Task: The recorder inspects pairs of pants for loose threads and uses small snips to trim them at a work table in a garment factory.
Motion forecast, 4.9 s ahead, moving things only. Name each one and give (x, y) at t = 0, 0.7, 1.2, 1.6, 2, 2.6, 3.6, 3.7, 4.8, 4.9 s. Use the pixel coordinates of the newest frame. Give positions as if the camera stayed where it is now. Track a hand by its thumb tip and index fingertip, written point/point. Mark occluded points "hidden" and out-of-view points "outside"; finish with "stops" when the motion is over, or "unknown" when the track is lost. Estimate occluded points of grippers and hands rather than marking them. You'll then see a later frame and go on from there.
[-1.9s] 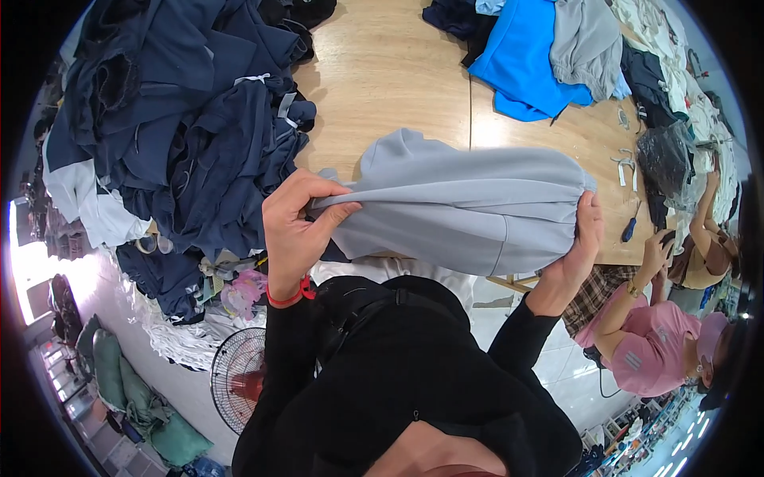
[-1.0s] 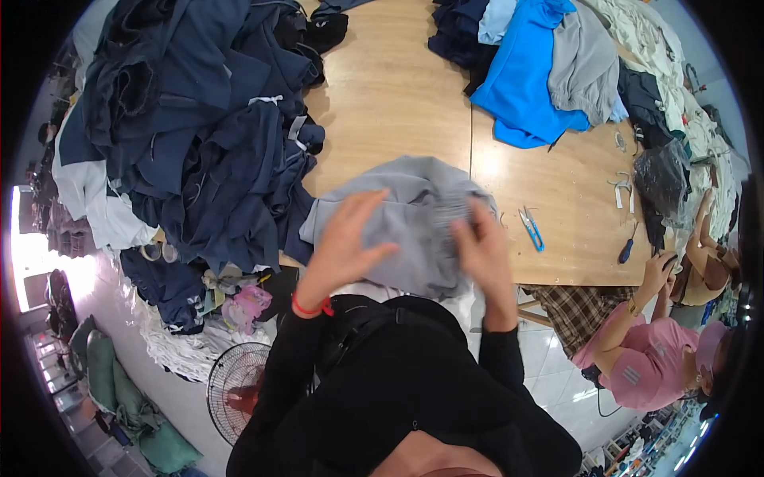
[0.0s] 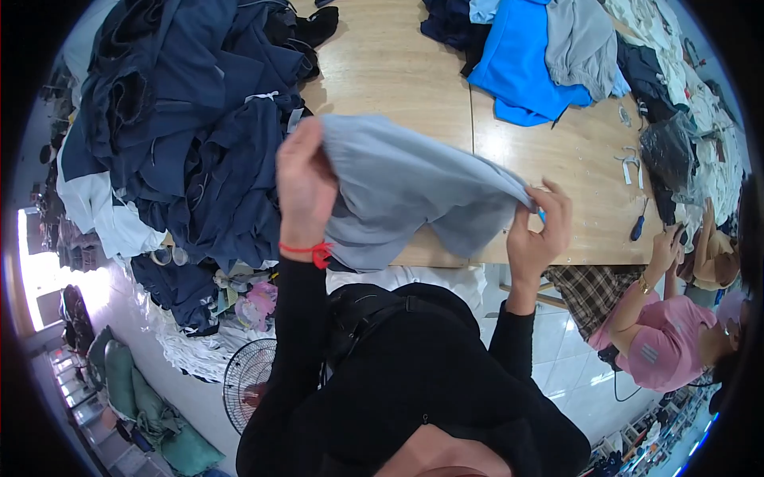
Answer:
light gray pants: (412, 185) (405, 196) (387, 203) (392, 204) (396, 200) (450, 160) (398, 164) (399, 163) (398, 173) (388, 180)
left hand: (311, 125)/(323, 124) (378, 231)/(365, 216) (239, 172)/(253, 169) (233, 173)/(249, 164) (247, 163)/(261, 151) (235, 142)/(226, 61) (374, 181)/(382, 174) (353, 175)/(368, 169) (305, 183)/(358, 160) (270, 188)/(298, 154)
right hand: (526, 202)/(531, 190) (523, 217)/(536, 213) (613, 219)/(611, 211) (630, 224)/(627, 221) (625, 232)/(621, 221) (637, 232)/(647, 207) (510, 189)/(503, 191) (516, 194)/(508, 195) (523, 194)/(507, 176) (522, 200)/(502, 185)

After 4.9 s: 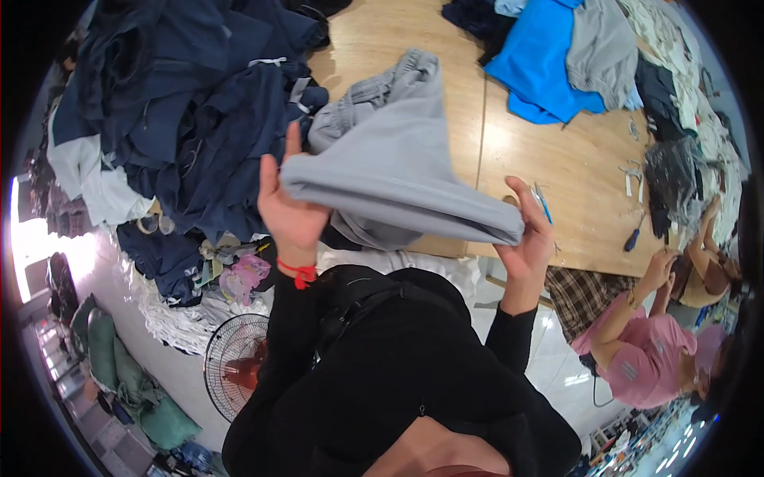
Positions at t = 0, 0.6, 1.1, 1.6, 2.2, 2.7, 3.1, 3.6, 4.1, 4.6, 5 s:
light gray pants: (394, 161) (397, 155) (391, 143) (388, 139) (389, 144) (387, 143) stops
blue thread snips: (543, 204) (543, 204) (543, 204) (533, 208) (468, 235) (462, 237) (455, 228) (485, 224) (473, 232) (471, 241) (467, 244)
left hand: (267, 158)/(300, 125) (266, 158)/(300, 140) (429, 222)/(429, 196) (409, 207)/(415, 190) (414, 209)/(423, 206) (412, 215)/(423, 210) (416, 216)/(425, 212) (429, 231)/(433, 224) (417, 207)/(432, 217) (416, 215)/(428, 226) (416, 220)/(426, 230)
right hand: (530, 197)/(511, 179) (525, 199)/(492, 186) (509, 212)/(463, 175) (536, 214)/(543, 204) (446, 233)/(462, 215) (433, 228)/(462, 219) (438, 226)/(461, 225) (449, 220)/(455, 206) (449, 227)/(451, 222) (436, 241)/(462, 222) (435, 239)/(461, 229)

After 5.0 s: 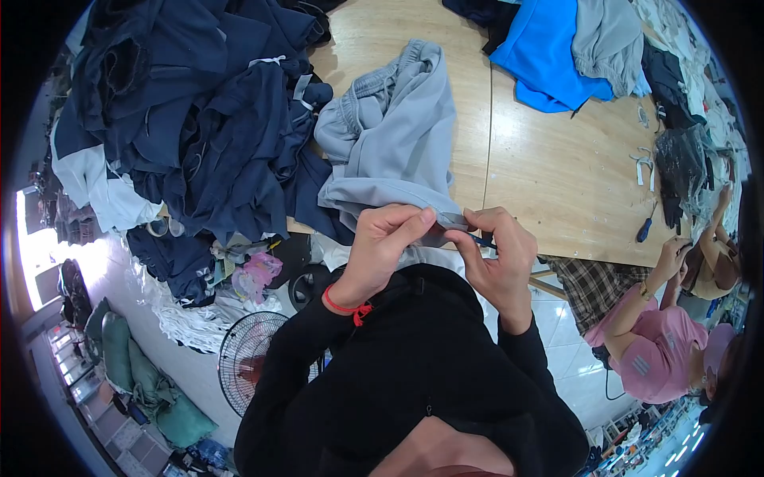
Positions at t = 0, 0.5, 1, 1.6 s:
blue thread snips: (480, 238) (491, 199) (484, 211) (463, 243)
left hand: (427, 214)/(438, 224) (426, 207)/(435, 219) (378, 133)/(378, 140) (338, 124)/(339, 130)
right hand: (447, 233)/(473, 222) (483, 199)/(491, 189) (506, 160)/(511, 143) (370, 424)/(346, 415)

